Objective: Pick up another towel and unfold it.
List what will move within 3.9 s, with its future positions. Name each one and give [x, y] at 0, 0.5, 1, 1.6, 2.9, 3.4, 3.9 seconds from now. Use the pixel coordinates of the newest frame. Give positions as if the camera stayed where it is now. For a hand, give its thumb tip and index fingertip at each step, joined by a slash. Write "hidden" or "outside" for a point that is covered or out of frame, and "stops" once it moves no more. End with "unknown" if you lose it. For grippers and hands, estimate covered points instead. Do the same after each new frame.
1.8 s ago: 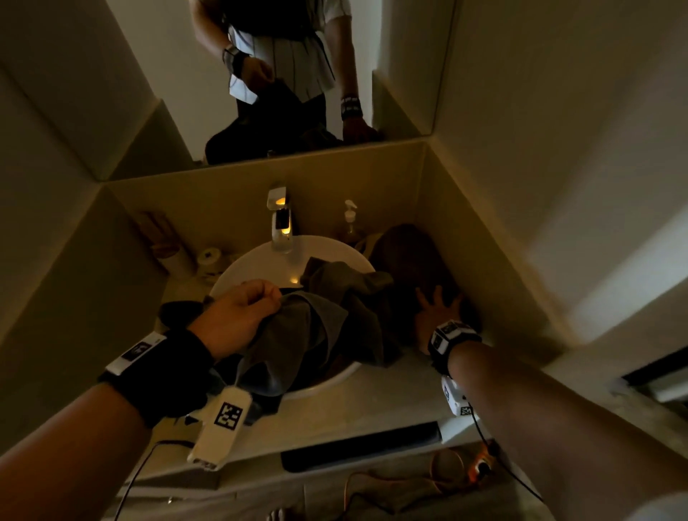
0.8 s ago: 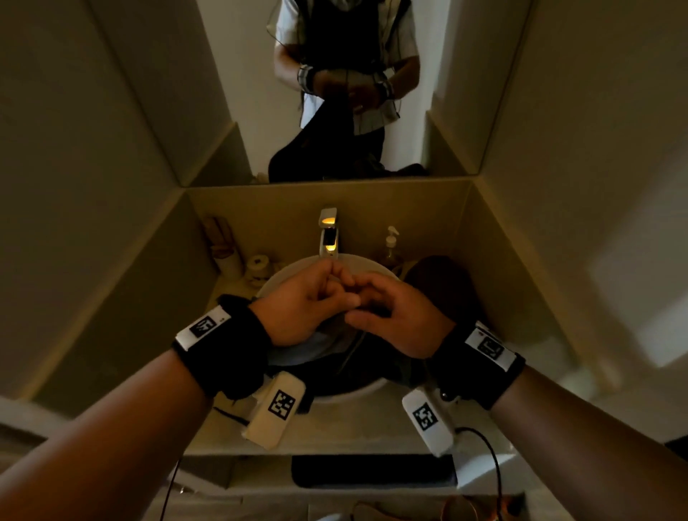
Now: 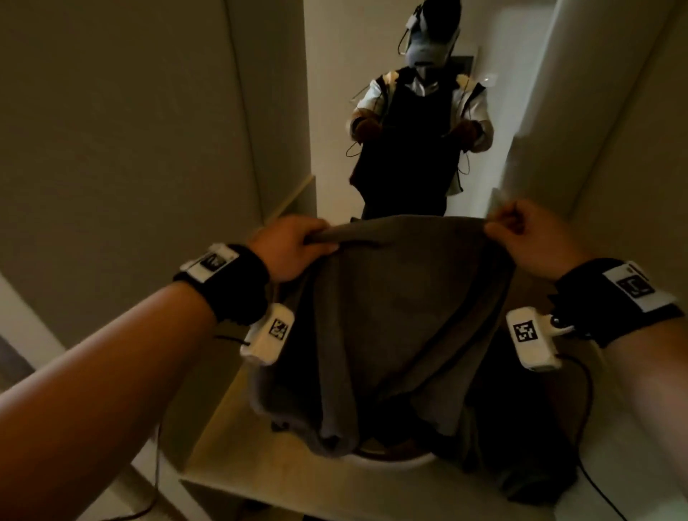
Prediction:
large gray towel: [392, 322] [354, 308] [332, 324] [354, 295] [322, 265] [385, 167] [384, 232]
left hand: [335, 243]/[337, 245] [325, 269]/[335, 247] [365, 197]/[356, 152] [319, 165]/[330, 159] [173, 42]/[169, 73] unknown
right hand: [481, 221]/[485, 212] [394, 178]/[381, 183] [338, 212]/[333, 181] [357, 200]/[349, 179] [479, 262]/[488, 272] outside [508, 156]/[520, 156]

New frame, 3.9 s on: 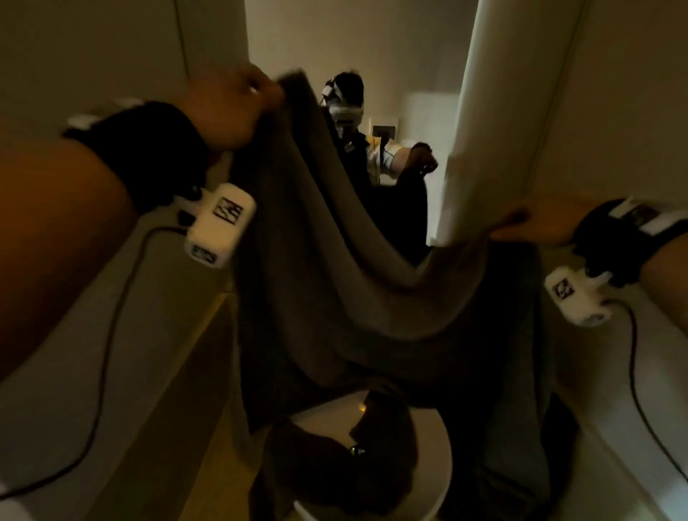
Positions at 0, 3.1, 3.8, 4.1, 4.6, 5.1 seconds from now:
large gray towel: [382, 306] [406, 424] outside [445, 520] [416, 508] [392, 494]
left hand: [315, 113]/[313, 127] [271, 241]/[290, 249] [429, 430]/[380, 335] [424, 437]/[395, 330] [404, 414]/[395, 369] [386, 394]/[394, 384]
right hand: [473, 237]/[478, 233] [525, 340]/[530, 337] [451, 436]/[438, 434] [433, 408]/[427, 408] [416, 401]/[409, 395] [401, 401]/[400, 404]

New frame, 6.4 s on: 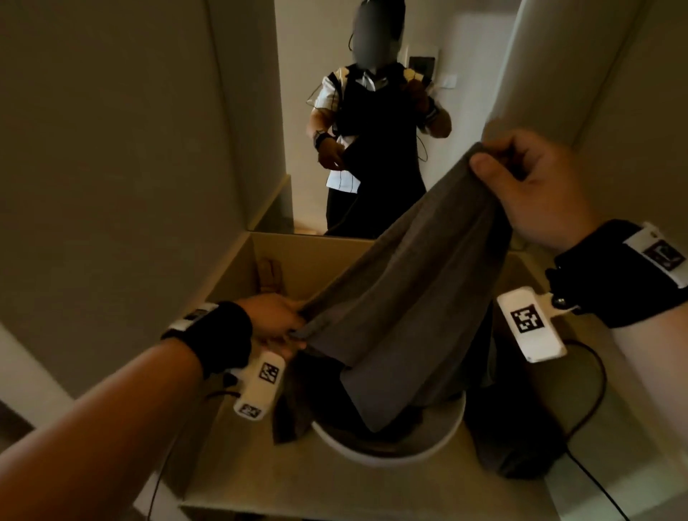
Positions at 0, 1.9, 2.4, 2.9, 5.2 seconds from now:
large gray towel: [414, 301] hidden hidden hidden [308, 467]

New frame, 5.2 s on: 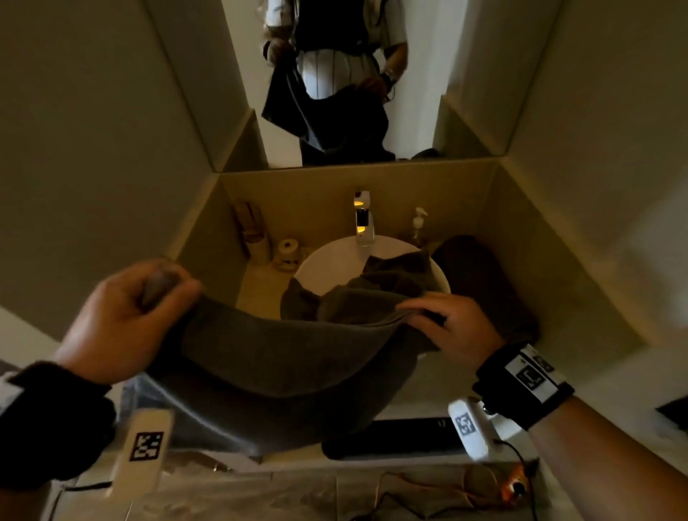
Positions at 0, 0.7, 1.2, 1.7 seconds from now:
large gray towel: [296, 371] [307, 313] [310, 255] [269, 276]
left hand: [227, 308]/[215, 299] [290, 264]/[296, 259] [255, 168]/[263, 161] [194, 181]/[198, 180]
right hand: [402, 316]/[391, 307] [374, 310]/[378, 304] [389, 308]/[396, 301] [343, 339]/[330, 316]

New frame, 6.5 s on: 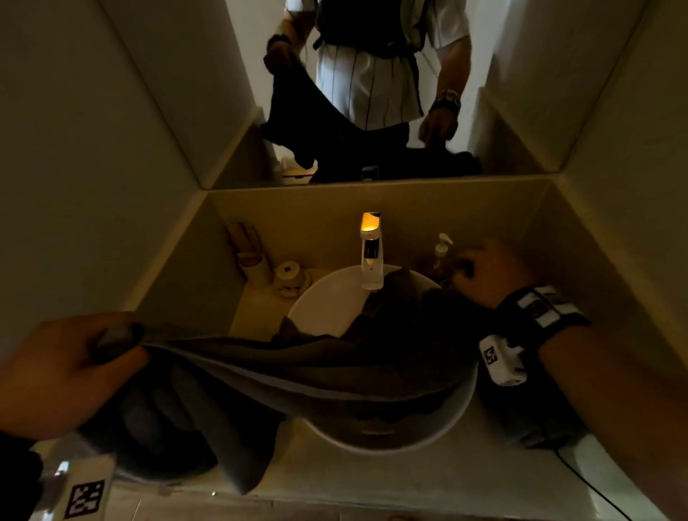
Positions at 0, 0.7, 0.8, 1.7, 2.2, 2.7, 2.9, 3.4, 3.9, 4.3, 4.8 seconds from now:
large gray towel: [301, 376] [323, 356] [343, 356] [380, 398] [367, 393] [370, 402] [361, 395] [367, 404] [371, 395] [363, 394] [362, 399]
left hand: [140, 365]/[145, 352] [173, 355]/[193, 334] [194, 358]/[216, 335] [418, 388]/[403, 399] [355, 352]/[347, 380] [369, 390]/[367, 398] [361, 358]/[350, 356] [385, 348]/[384, 372] [383, 346]/[387, 360] [386, 349]/[386, 360] [380, 351]/[383, 367]
right hand: [455, 272]/[456, 257] [483, 239]/[482, 232] [535, 226]/[531, 221] [407, 388]/[402, 377] [477, 372]/[469, 351] [391, 339]/[401, 363] [411, 334]/[420, 349] [387, 377]/[385, 353] [413, 365]/[393, 337] [404, 389]/[380, 356] [397, 364]/[390, 342]

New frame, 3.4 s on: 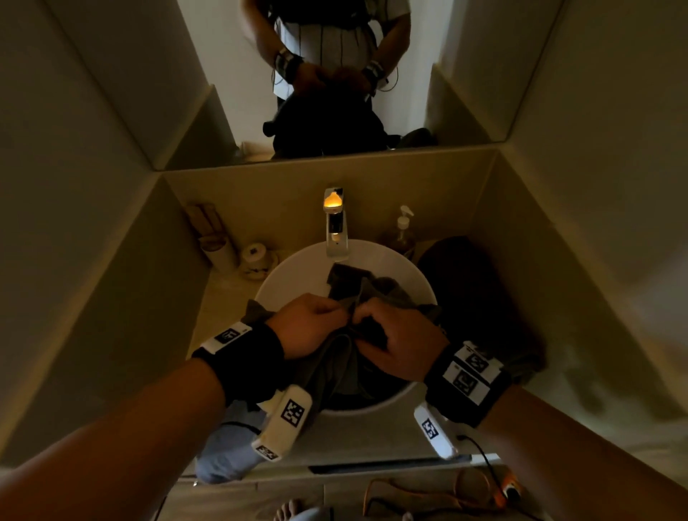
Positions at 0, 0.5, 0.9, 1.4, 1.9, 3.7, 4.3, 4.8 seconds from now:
right hand: [353, 336]/[350, 315] [377, 323]/[356, 298] [370, 346]/[345, 318] [362, 324]/[355, 305] [364, 340]/[352, 312] unknown

